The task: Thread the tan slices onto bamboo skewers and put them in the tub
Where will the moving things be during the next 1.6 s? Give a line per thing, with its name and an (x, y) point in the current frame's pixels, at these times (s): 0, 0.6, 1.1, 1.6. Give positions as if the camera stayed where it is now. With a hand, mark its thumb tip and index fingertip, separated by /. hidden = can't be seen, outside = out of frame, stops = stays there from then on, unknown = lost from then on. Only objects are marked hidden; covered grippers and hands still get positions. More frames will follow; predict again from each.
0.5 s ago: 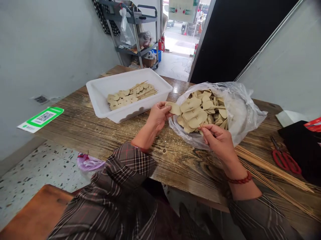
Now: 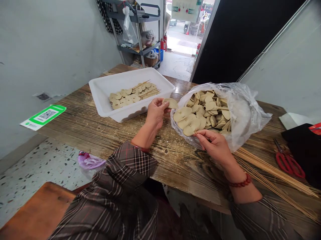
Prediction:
left hand: (169, 102)/(165, 102) (171, 103)/(165, 102) (175, 105)/(168, 105) (173, 105)/(169, 103)

